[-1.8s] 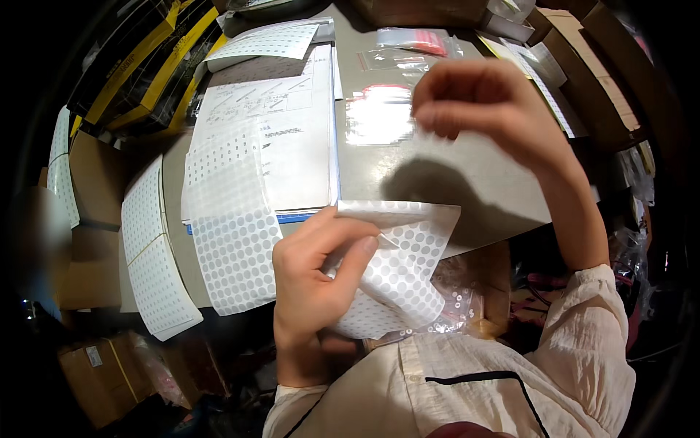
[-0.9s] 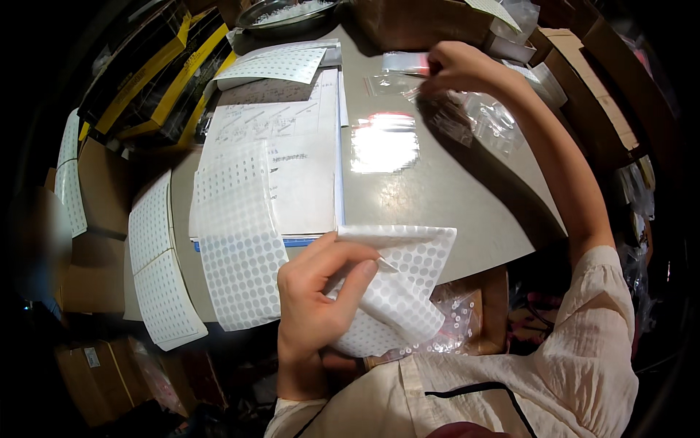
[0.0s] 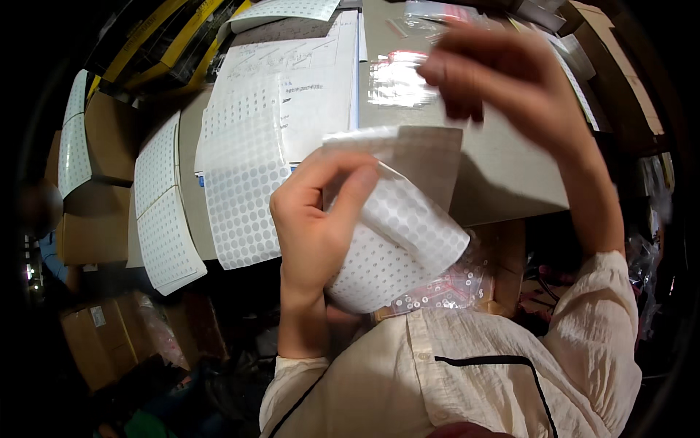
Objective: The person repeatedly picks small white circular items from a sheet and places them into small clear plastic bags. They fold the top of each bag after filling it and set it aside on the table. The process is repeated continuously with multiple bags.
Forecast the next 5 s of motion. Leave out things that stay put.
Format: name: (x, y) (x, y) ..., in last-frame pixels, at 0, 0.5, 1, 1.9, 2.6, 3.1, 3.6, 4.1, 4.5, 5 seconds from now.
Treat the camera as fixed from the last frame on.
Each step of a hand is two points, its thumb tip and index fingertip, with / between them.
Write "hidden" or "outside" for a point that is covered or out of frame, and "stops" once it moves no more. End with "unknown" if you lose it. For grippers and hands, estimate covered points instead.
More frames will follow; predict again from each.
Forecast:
white sheet of round number stickers: (396, 219) (399, 234) (410, 224) (425, 217) (420, 214) (426, 212) (424, 213) (424, 212) (423, 215) (419, 216)
small clear zip bag: hidden (532, 84) (532, 84) (532, 84) (532, 84) (525, 76) (517, 123) (503, 151) hidden hidden
left hand: (365, 175)/(368, 168) (373, 179)/(372, 161) (406, 168)/(403, 154) (413, 176)/(411, 164) (413, 178)/(409, 164) (407, 179)/(399, 168) (403, 175)/(395, 169) (405, 179)/(397, 169) (406, 176)/(396, 167) (403, 180)/(396, 172)
right hand: (432, 76)/(416, 79) (438, 196)/(426, 168) (438, 186)/(434, 164) (443, 185)/(444, 163) (446, 172)/(452, 155) (530, 104)/(535, 95) (529, 129)/(532, 117) (522, 200)/(512, 178) (510, 215)/(506, 201) (451, 181)/(450, 166)

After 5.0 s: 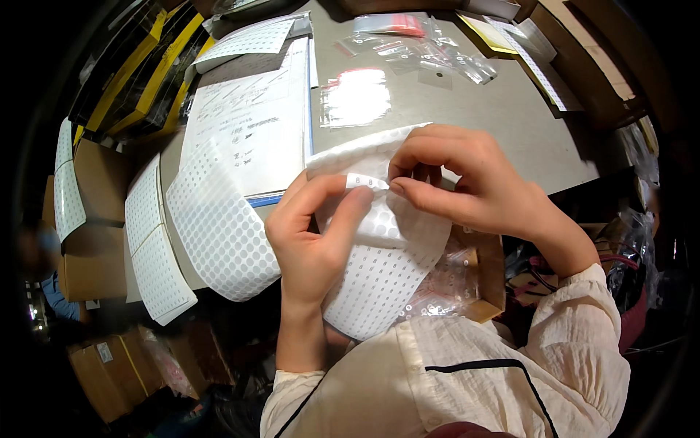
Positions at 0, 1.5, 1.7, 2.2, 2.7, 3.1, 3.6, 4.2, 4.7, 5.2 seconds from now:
white sheet of round number stickers: (381, 228) (374, 221) (380, 218) (369, 226) (374, 220) (376, 215) stops
small clear zip bag: hidden (440, 162) (450, 201) stops
small clear zip bag: hidden hidden hidden (398, 51) (398, 51) (398, 51) (394, 36) (432, 81) (444, 93) (442, 97)
left hand: (362, 195)/(355, 189) (289, 202)/(293, 175) (316, 192)/(312, 174) (350, 194)/(342, 187) (352, 198)/(341, 190) (351, 200)/(339, 191) (349, 200)/(333, 190) (350, 200)/(340, 190) (334, 192)/(328, 181) (337, 196)/(331, 183)
right hand: (405, 189)/(404, 175) (481, 236)/(459, 223) (498, 259)/(489, 256) (405, 192)/(403, 171) (407, 187)/(403, 167) (409, 78)/(406, 70) (391, 20)/(392, 15) (455, 76)/(451, 82) (441, 87)/(445, 77) (451, 115)/(444, 104)

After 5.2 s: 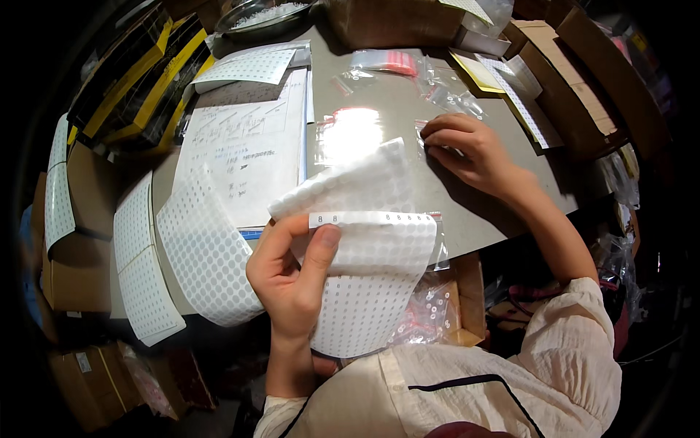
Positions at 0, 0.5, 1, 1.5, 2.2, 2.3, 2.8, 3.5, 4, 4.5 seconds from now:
small clear zip bag: (429, 137) (438, 275) hidden hidden hidden hidden hidden hidden hidden hidden
small clear zip bag: (351, 82) (351, 82) (351, 82) (351, 82) (351, 82) (351, 82) (351, 82) (354, 80) (438, 146) (440, 169)
left hand: (328, 234)/(322, 222) (297, 229)/(298, 212) (335, 228)/(327, 220) (338, 232)/(330, 224) (332, 233)/(323, 223) (334, 233)/(324, 223) (336, 234)/(327, 224) (336, 233)/(327, 221) (339, 239)/(331, 230) (323, 228)/(314, 215)
right hand: (436, 155)/(430, 144) (482, 284)/(461, 286) (399, 232)/(398, 212) (405, 230)/(403, 213) (402, 227)/(400, 213) (401, 226)/(402, 213) (400, 230)/(397, 218) (376, 78)/(367, 72) (457, 150)/(456, 147) (458, 171)/(456, 163)

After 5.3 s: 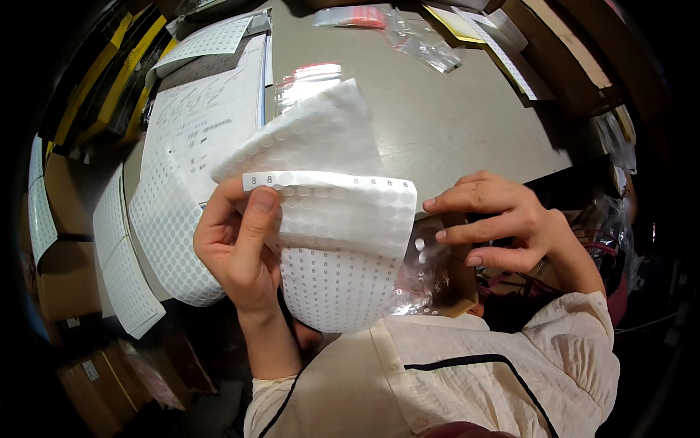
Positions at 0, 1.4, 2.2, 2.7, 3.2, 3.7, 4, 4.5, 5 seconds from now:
white sheet of round number stickers: (334, 217) (336, 248) (350, 271) (352, 258) (346, 251) (335, 256) (355, 256) (352, 258) (356, 249)
small clear zip bag: hidden (436, 113) (436, 113) (430, 108) (447, 96) (468, 143) (435, 256) hidden hidden
small clear zip bag: hidden (391, 123) (427, 128) stops
small clear zip bag: hidden (387, 175) (343, 159) (310, 148) stops
left hand: (262, 197)/(262, 178) (284, 228)/(276, 218) (335, 243)/(331, 223) (306, 241)/(300, 223) (297, 234)/(295, 215) (268, 249)/(266, 227) (301, 237)/(300, 218) (316, 240)/(308, 223) (313, 232)/(306, 217)
right hand: (473, 260)/(446, 238) (430, 203)/(416, 161) (368, 232)/(372, 222) (449, 102)/(446, 89) (457, 97)/(455, 89) (486, 176)/(471, 158) (459, 263)/(451, 253) (401, 228)/(396, 210) (401, 213)/(393, 199)

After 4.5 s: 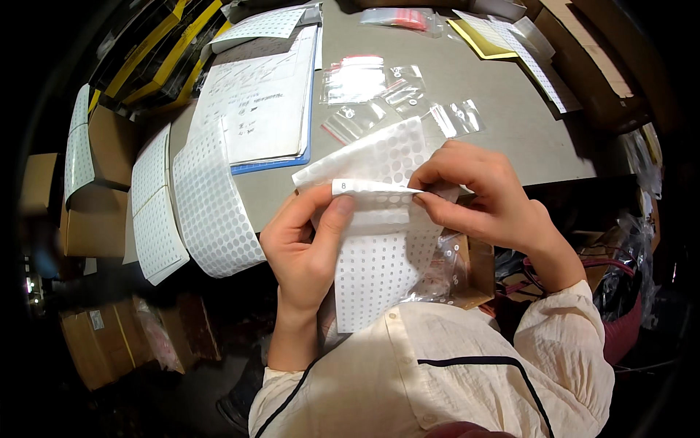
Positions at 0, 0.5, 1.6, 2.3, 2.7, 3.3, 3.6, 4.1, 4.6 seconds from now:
white sheet of round number stickers: (377, 224) (381, 217) (370, 187) (376, 184) (374, 190) (364, 198) (379, 221) (377, 213) (373, 208)
small clear zip bag: (406, 101) (406, 101) (406, 101) (406, 101) (406, 101) (406, 101) (406, 101) (409, 74) (409, 93)
left hand: (347, 203)/(342, 188) (345, 198)/(340, 183) (303, 198)/(300, 176) (317, 209)/(307, 184) (329, 207)/(326, 192) (333, 196)/(333, 181) (355, 203)/(356, 189) (341, 198)/(343, 186) (336, 196)/(335, 185)
right hand: (425, 202)/(422, 185) (426, 188)/(421, 175) (473, 136)/(475, 125) (451, 180)/(445, 152) (432, 177)/(432, 163) (401, 126)/(398, 125) (365, 66)/(365, 55) (408, 52)/(408, 48) (416, 97)/(414, 86)

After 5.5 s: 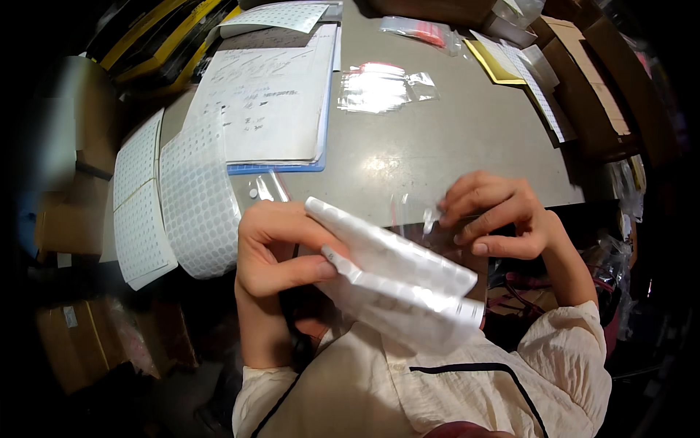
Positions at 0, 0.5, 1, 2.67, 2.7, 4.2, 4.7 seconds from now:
white sheet of round number stickers: (399, 279) (280, 359) (366, 254) (355, 236) (356, 234) (348, 218) (347, 218)
small clear zip bag: (267, 188) (263, 201) hidden (435, 182) stops
small clear zip bag: (419, 87) (419, 87) (419, 87) (419, 87) (419, 87) (421, 95) (445, 125)
left hand: (327, 278)/(344, 256) (212, 320)/(225, 332) (320, 203)/(331, 190) (308, 187)/(309, 172) (306, 189)/(308, 174) (302, 194)/(303, 178) (295, 188)/(297, 172)
right hand: (481, 252)/(463, 239) (317, 243)/(281, 217) (422, 134)/(401, 125) (439, 213)/(434, 197) (428, 216)/(425, 194) (444, 104)/(443, 96) (459, 130)/(461, 121)

